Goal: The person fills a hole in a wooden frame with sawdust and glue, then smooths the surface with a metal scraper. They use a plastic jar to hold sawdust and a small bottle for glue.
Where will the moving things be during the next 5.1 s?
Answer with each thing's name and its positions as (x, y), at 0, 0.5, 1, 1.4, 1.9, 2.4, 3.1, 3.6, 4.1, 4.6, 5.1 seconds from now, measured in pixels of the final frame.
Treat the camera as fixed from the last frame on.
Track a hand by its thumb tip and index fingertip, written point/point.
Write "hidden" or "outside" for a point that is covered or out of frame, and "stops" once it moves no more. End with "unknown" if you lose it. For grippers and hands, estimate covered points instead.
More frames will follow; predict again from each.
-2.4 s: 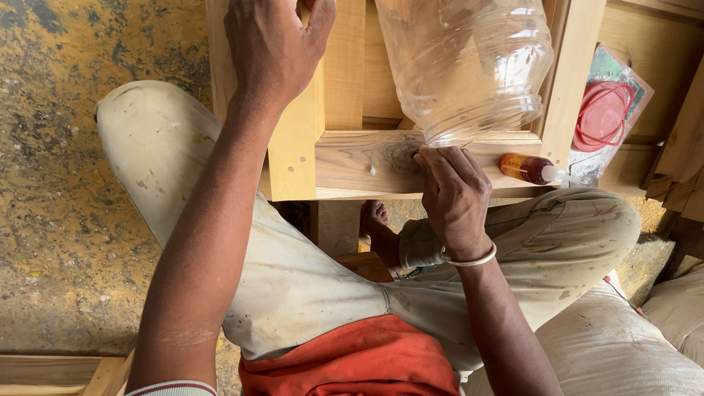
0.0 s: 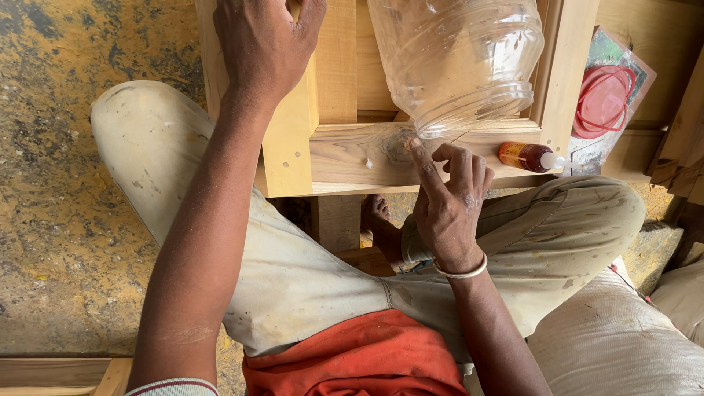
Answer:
small amber glue bottle: (528, 157) (528, 157) (528, 157) (528, 157) (519, 160) (463, 159) (456, 156) (457, 153) (460, 153) (471, 160) (520, 164)
right hand: (429, 181)/(410, 140) (428, 178)/(411, 135) (437, 189)/(435, 142) (489, 178)/(536, 176) (485, 168)/(517, 136) (450, 174)/(468, 139) (447, 169)/(461, 138) (448, 168)/(462, 135) (452, 166)/(465, 136) (455, 174)/(474, 141) (500, 174)/(512, 149)

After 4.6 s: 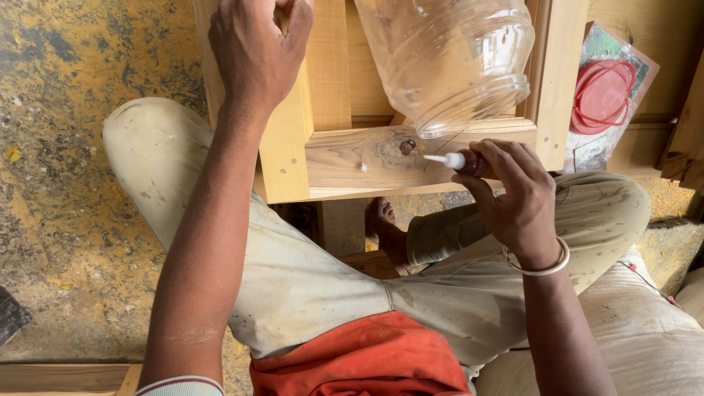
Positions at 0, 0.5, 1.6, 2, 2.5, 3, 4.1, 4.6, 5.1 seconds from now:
clear plastic jar: (447, 51) (447, 51) (447, 51) (447, 51) (447, 51) (447, 51) outside outside (350, 20)
small amber glue bottle: (471, 163) (523, 165) (525, 199) (452, 220) (446, 216) (439, 226) (632, 206) hidden hidden
tiny white nozzle cap: (363, 167) (363, 167) (368, 165) (401, 190) (403, 191) (401, 204) (643, 215) hidden hidden
left hand: outside/(288, 14) outside/(297, 2) (370, 170)/(366, 161) (398, 184)/(398, 182) (400, 186)/(400, 185) (396, 201)/(394, 193) (338, 46)/outside outside (288, 12)/outside
right hand: (457, 177)/(473, 143) (503, 176)/(515, 150) (495, 212)/(509, 183) (432, 239)/(441, 201) (425, 236)/(433, 199) (421, 241)/(426, 213) (606, 199)/(614, 198) (475, 198)/(478, 195) (481, 210)/(488, 215)

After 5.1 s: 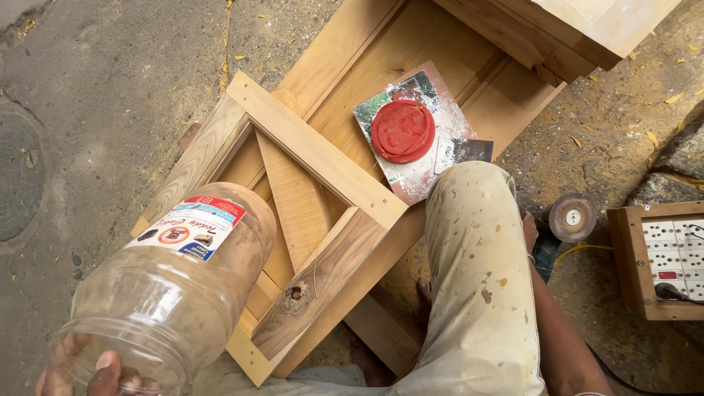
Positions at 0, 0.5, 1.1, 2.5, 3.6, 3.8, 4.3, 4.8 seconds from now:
clear plastic jar: (171, 295) (382, 222) (487, 212) (510, 158) (535, 166) stops
red plastic jar lid: (403, 131) (403, 131) (403, 131) (403, 131) (403, 131) (403, 131) (389, 138) (343, 90)
flat metal scraper: (464, 153) (464, 153) (464, 153) (464, 153) (447, 159) (454, 155) (514, 227) (504, 209)
left hand: (117, 349)/(101, 327) (291, 283)/(260, 213) (399, 299)/(395, 251) (369, 325)/(362, 309) outside/(144, 392) (339, 226)/(319, 202) (374, 144)/(365, 143) (336, 80)/(323, 81)
right hand: (507, 203)/(526, 196) (546, 345)/(682, 312) (485, 234)/(511, 237) (506, 174)/(504, 168) (454, 164)/(465, 152) (461, 159)/(469, 160) (550, 248)/(551, 243) (535, 229)/(529, 224)

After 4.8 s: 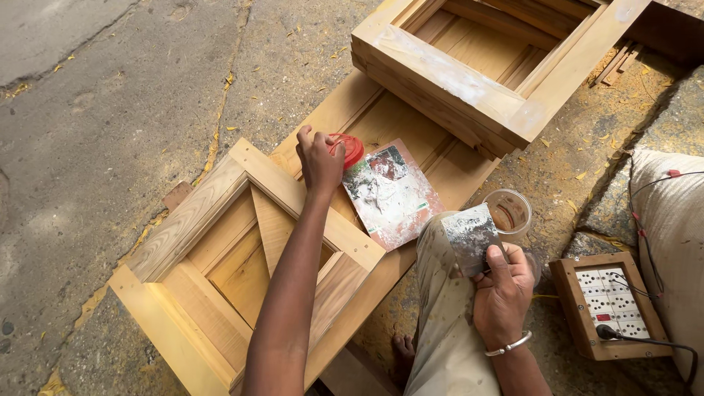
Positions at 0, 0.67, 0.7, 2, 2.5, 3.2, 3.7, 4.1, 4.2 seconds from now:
square wooden frame with a knot hole: (244, 259) (244, 259) (244, 259) (262, 270) (246, 269) (230, 268) (230, 268) (228, 275) (237, 280)
red plastic jar lid: (343, 152) (327, 163) stops
flat metal scraper: (474, 239) (286, 294) (277, 293) (146, 357) (194, 363) (283, 342) (235, 364) (125, 360) (106, 366)
thin curved wood sliver: (290, 323) (290, 323) (290, 323) (290, 323) (290, 323) (318, 275) (358, 291) hidden hidden
left hand: (342, 142)/(331, 142) (187, 273)/(173, 262) (172, 286)/(152, 279) (180, 304)/(165, 316) (161, 311)/(126, 323) (317, 285)/(314, 287) (372, 298)/(365, 288) (193, 313)/(129, 323) (188, 315)/(134, 323)
right hand: (496, 247)/(492, 245) (430, 223)/(437, 200) (420, 219)/(422, 199) (379, 214)/(376, 205) (412, 307)/(405, 287) (430, 305)/(422, 287) (423, 300)/(417, 282) (366, 247)/(363, 237) (357, 244)/(359, 236)

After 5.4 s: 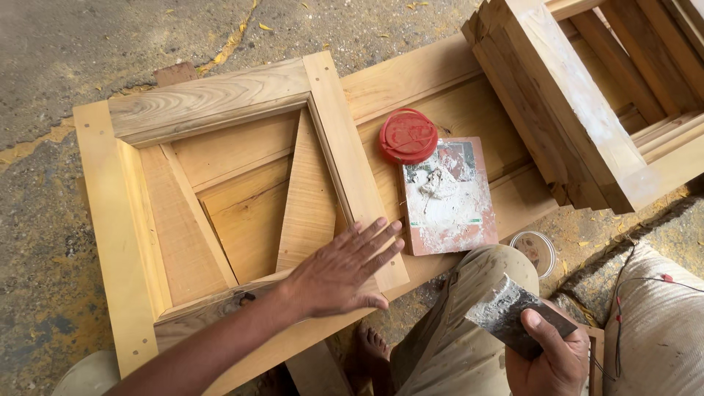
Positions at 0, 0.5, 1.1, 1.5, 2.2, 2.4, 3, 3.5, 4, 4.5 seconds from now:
square wooden frame with a knot hole: (231, 209) (240, 195) (248, 197) (253, 200) (243, 200) (242, 198) (245, 197) (242, 188) (247, 190) (252, 192)
flat metal scraper: (515, 316) (421, 212) (357, 185) (355, 170) (369, 208) (360, 177) (366, 214) (387, 305) (388, 252) (373, 244)
left hand: (374, 310)/(389, 254) (263, 168)/(242, 116) (159, 189)/(83, 179) (168, 188)/(98, 180) (167, 185)/(99, 177) (166, 183)/(97, 175) (167, 182)/(98, 175) (167, 177)/(96, 167) (170, 177)/(102, 168) (171, 176)/(135, 178)
right hand: (534, 321)/(521, 305) (428, 221)/(422, 210) (376, 188)/(364, 184) (363, 167)/(355, 169) (371, 211)/(364, 203) (365, 177)/(358, 168) (374, 209)/(364, 211) (396, 292)/(381, 294) (391, 245)/(404, 257) (378, 231)/(386, 248)

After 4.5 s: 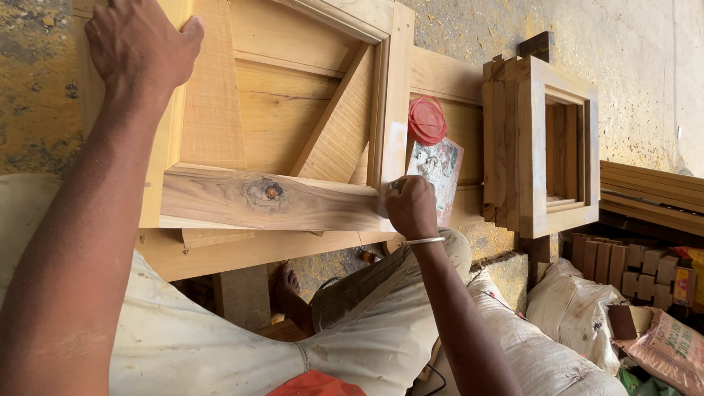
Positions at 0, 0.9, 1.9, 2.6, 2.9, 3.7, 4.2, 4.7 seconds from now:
flat metal scraper: (388, 196) (395, 195) (389, 182) (401, 208) (378, 205) (375, 214) (402, 114) (386, 204)
left hand: (192, 25)/outside (189, 23)/(145, 5) (187, 20)/outside (191, 29)/outside (189, 25)/outside (189, 23)/outside (185, 23)/outside (187, 16)/outside
right hand: (398, 186)/(400, 203) (406, 181)/(403, 194) (407, 178)/(389, 181) (409, 199)/(411, 210) (395, 198)/(390, 206) (391, 208)/(384, 215) (418, 116)/(407, 112) (413, 206)/(389, 209)

